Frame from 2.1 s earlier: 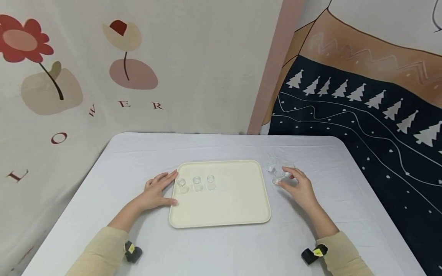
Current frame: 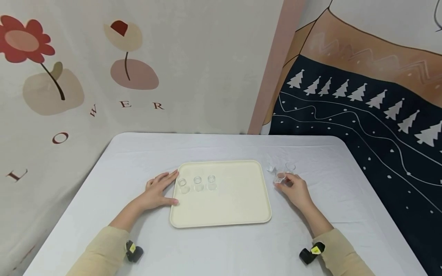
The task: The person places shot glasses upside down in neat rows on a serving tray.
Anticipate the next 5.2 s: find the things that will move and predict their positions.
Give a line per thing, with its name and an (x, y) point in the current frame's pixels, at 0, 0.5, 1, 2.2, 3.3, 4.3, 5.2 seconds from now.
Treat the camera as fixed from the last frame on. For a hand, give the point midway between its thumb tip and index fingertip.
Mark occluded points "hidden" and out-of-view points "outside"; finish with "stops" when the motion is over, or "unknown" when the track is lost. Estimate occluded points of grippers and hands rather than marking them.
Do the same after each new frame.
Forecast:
clear shot glass: (279, 178) (278, 178) (272, 175) (247, 172) (228, 181) stops
right hand: (271, 181) (269, 179) (263, 176) (240, 169) (219, 177) (221, 178) (253, 173)

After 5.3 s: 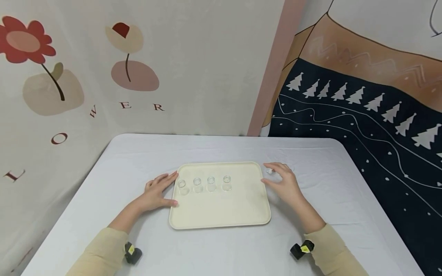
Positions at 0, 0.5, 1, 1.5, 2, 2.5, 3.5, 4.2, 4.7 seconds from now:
clear shot glass: (288, 172) (288, 172) (288, 172) (288, 171) (288, 172) (289, 173) (285, 174) (272, 173) (261, 173)
right hand: (257, 173) (276, 170) (285, 168) (284, 171) (282, 173) (282, 175) (276, 174) (266, 173) (258, 174)

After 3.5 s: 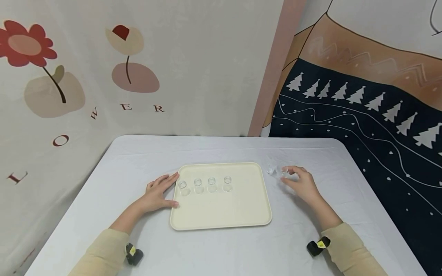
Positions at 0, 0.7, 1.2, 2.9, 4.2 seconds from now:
clear shot glass: (285, 174) (272, 173) (261, 174) (243, 183) (242, 184)
right hand: (277, 174) (267, 173) (258, 174) (232, 181) (253, 171)

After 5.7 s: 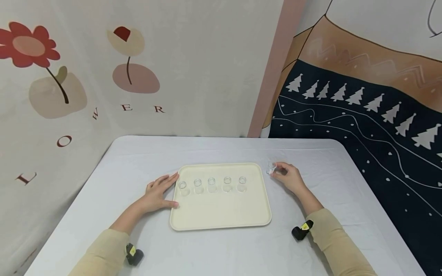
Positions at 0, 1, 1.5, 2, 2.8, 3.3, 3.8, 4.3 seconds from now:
clear shot glass: (272, 169) (273, 169) (275, 170) (276, 172) (267, 171) (261, 178) (257, 183) hidden
right hand: (267, 169) (267, 171) (269, 172) (269, 172) (262, 170) (253, 174) (248, 179) unknown

